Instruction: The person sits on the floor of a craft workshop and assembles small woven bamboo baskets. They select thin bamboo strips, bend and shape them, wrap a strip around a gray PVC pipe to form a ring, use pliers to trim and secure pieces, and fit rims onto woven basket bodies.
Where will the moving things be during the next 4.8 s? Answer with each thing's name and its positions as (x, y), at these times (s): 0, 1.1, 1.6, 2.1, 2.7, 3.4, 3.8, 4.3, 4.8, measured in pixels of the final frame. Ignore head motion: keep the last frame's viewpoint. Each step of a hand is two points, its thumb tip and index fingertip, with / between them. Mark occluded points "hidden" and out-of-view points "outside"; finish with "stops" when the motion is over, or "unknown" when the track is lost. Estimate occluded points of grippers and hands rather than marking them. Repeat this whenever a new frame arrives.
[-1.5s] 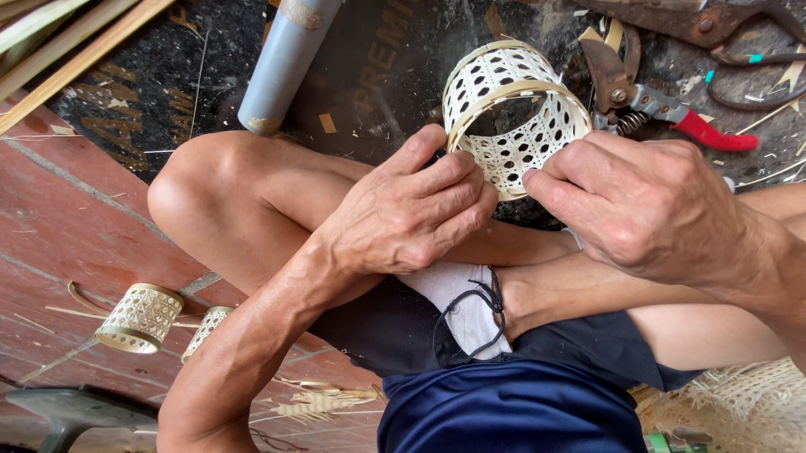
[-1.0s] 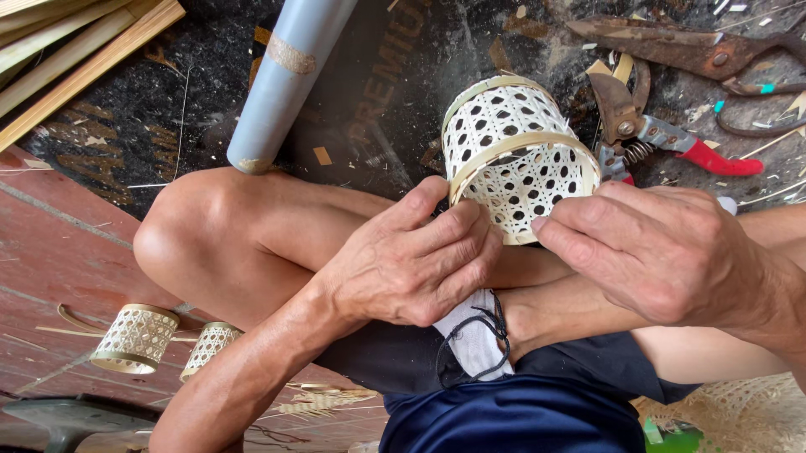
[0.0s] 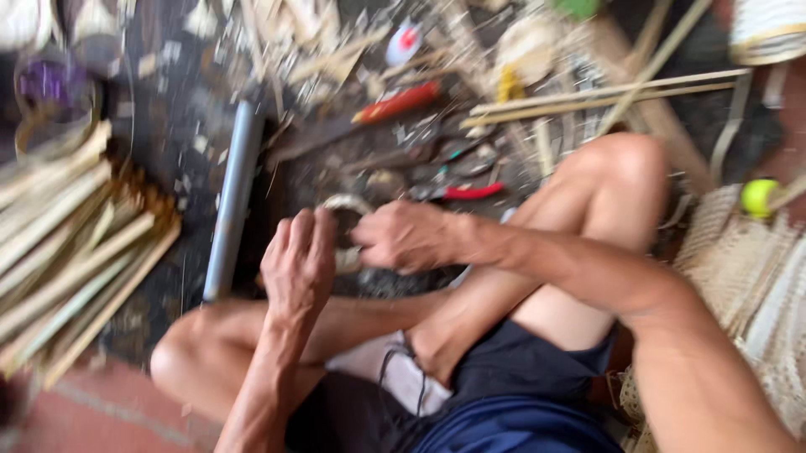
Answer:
woven bamboo basket body: (345, 229) (335, 234) (313, 245) (274, 251) (269, 235) (301, 267) (312, 252) (323, 258) (283, 268)
curved bamboo rim strip: (345, 229) (341, 207) (339, 204) (339, 209) (347, 217) (354, 228) (342, 214) (336, 220) (332, 216)
left hand: (327, 227)/(322, 207) (320, 201)/(312, 195) (326, 199)/(318, 184) (360, 255)/(352, 235) (363, 264)/(356, 251) (363, 251)/(359, 248) (359, 250)/(354, 249) stops
right hand: (377, 262)/(377, 257) (370, 233)/(370, 227) (372, 227)/(362, 225) (382, 228)/(368, 228) (390, 231)/(378, 235) (386, 231)/(378, 235) (380, 232)/(374, 235) (367, 239)/(367, 233) (360, 232)/(368, 222)

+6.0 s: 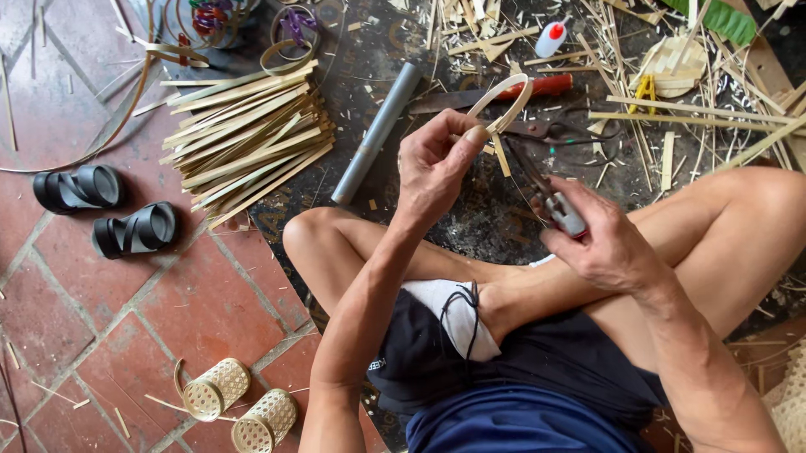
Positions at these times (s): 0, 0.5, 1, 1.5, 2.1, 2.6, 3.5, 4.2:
curved bamboo rim strip: (500, 106) (530, 119) (541, 116) (551, 112) (364, 101) (392, 140) (480, 199) (434, 154)
red-handled pruning shears: (552, 201) (565, 210) (577, 210) (583, 204) (518, 163) (520, 166) (479, 165) (479, 165)
left hand: (480, 134)/(481, 138) (511, 146)/(510, 148) (524, 144)/(522, 145) (533, 142)/(531, 142) (355, 131)/(360, 131) (372, 166)/(378, 165) (477, 226)/(470, 219) (441, 185)/(445, 176)
right hand: (546, 234)/(548, 183) (543, 240)/(555, 183) (554, 241)/(565, 189) (565, 235)/(573, 195) (517, 181)/(510, 128) (519, 184)/(521, 136) (505, 222)/(493, 203) (458, 180)/(461, 169)

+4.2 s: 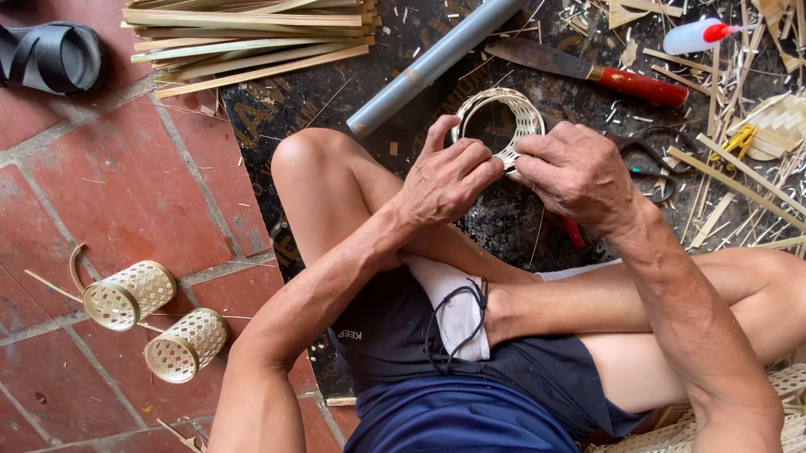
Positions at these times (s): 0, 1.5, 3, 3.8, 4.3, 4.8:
woven bamboo basket body: (499, 130) (499, 153) (495, 145) stops
curved bamboo rim strip: (499, 133) (497, 150) (492, 143) stops
left hand: (489, 172)/(500, 165) (483, 192)/(491, 184) (479, 181)/(485, 175) stops
right hand: (514, 176)/(525, 167) (503, 186)/(505, 179) (492, 185)/(500, 173) (491, 186)/(499, 176) (498, 188)/(496, 180) (492, 187)/(498, 186)

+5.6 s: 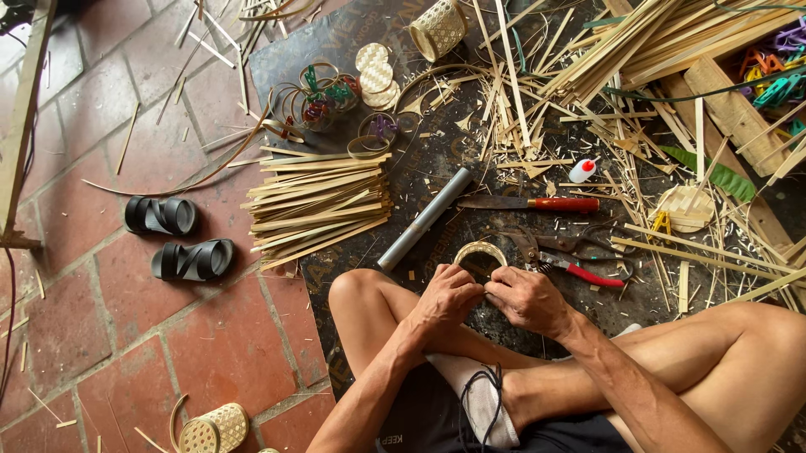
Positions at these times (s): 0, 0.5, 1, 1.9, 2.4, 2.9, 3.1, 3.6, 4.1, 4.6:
woven bamboo basket body: (480, 264) (479, 262) (478, 258) (480, 258) (479, 260) (479, 260) (481, 265) (470, 288) stops
curved bamboo rim strip: (480, 266) (479, 263) (478, 259) (480, 259) (479, 261) (479, 261) (481, 266) (468, 289) stops
left hand: (481, 300)/(483, 292) (477, 296)/(482, 291) (479, 294)/(482, 288) (477, 295)/(481, 286) (479, 293)/(481, 286) (477, 295)/(480, 288) (477, 302)/(480, 296) (458, 315)/(464, 309) (454, 307)/(458, 300) (458, 302)/(460, 294)
right hand: (490, 297)/(490, 288) (488, 293)/(492, 288) (484, 291)/(492, 284) (484, 292)/(491, 286) (484, 291)/(492, 287) (485, 291)/(491, 286) (495, 297)/(493, 295) (478, 323)/(488, 324) stops

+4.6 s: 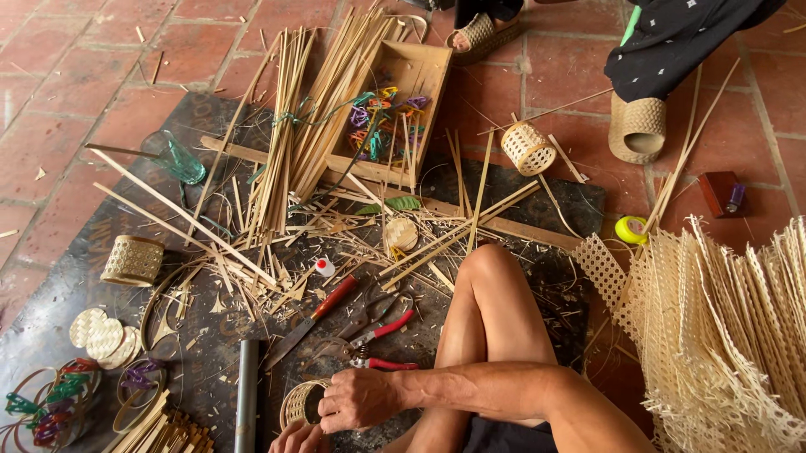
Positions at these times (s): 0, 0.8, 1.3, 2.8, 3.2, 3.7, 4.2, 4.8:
curved bamboo rim strip: (310, 406) (359, 414) (406, 445) (336, 395) (338, 362) (356, 352) (369, 358) (331, 356)
red-handled pruning shears: (360, 347) (360, 347) (360, 347) (430, 375) (413, 388) (416, 382) (426, 383) (414, 359)
left hand: (329, 420)/(321, 414) (364, 434)/(359, 424) (380, 422)/(390, 413) (316, 395)/(305, 397) (363, 387)/(348, 393) (372, 388)/(373, 380) (374, 382)/(377, 380) (336, 397)/(340, 385)
right hand: (337, 427)/(337, 422) (365, 407)/(360, 398) (380, 412)/(371, 404) (466, 399)/(424, 365) (450, 422)/(416, 382) (455, 410)/(416, 368) (463, 412)/(419, 366) (430, 375)/(408, 354)

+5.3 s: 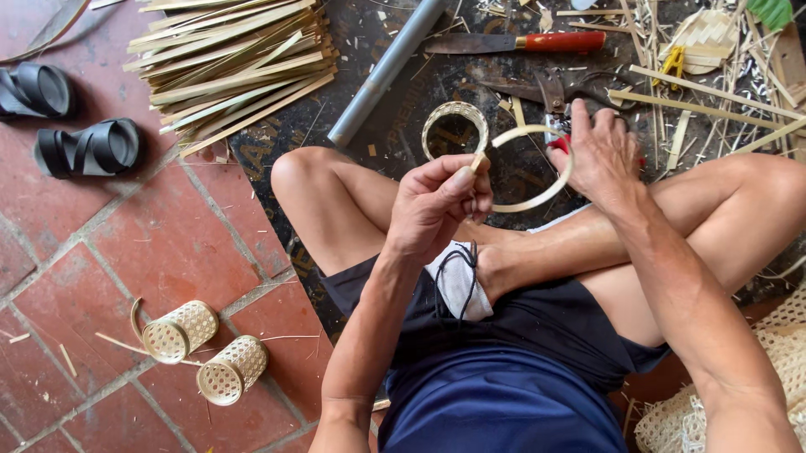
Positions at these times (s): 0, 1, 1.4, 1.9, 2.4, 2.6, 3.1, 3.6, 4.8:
curved bamboo rim strip: (529, 167) (483, 186) (570, 189) (675, 220) (668, 236) (666, 238) (668, 252) (664, 245) (492, 203)
red-handled pruning shears: (563, 130) (544, 152) stops
dark metal pliers: hidden hidden hidden (653, 300) (646, 304) (645, 304) (633, 313) (647, 304) hidden
left hand: (460, 171)/(478, 164) (442, 209)/(451, 205) (529, 207)/(538, 201) (638, 262)/(638, 253) (635, 279)/(636, 265) (637, 284)/(639, 273) (628, 298)/(625, 288) (630, 280)/(630, 272) (465, 268)/(481, 252)
right hand: (548, 159)/(579, 102) (679, 246)/(703, 235) (649, 288)/(667, 293) (650, 335)/(663, 302) (648, 333)/(663, 329) (648, 331)/(659, 324) (634, 350)/(623, 332) (644, 338)/(636, 325) (545, 231)/(517, 224)

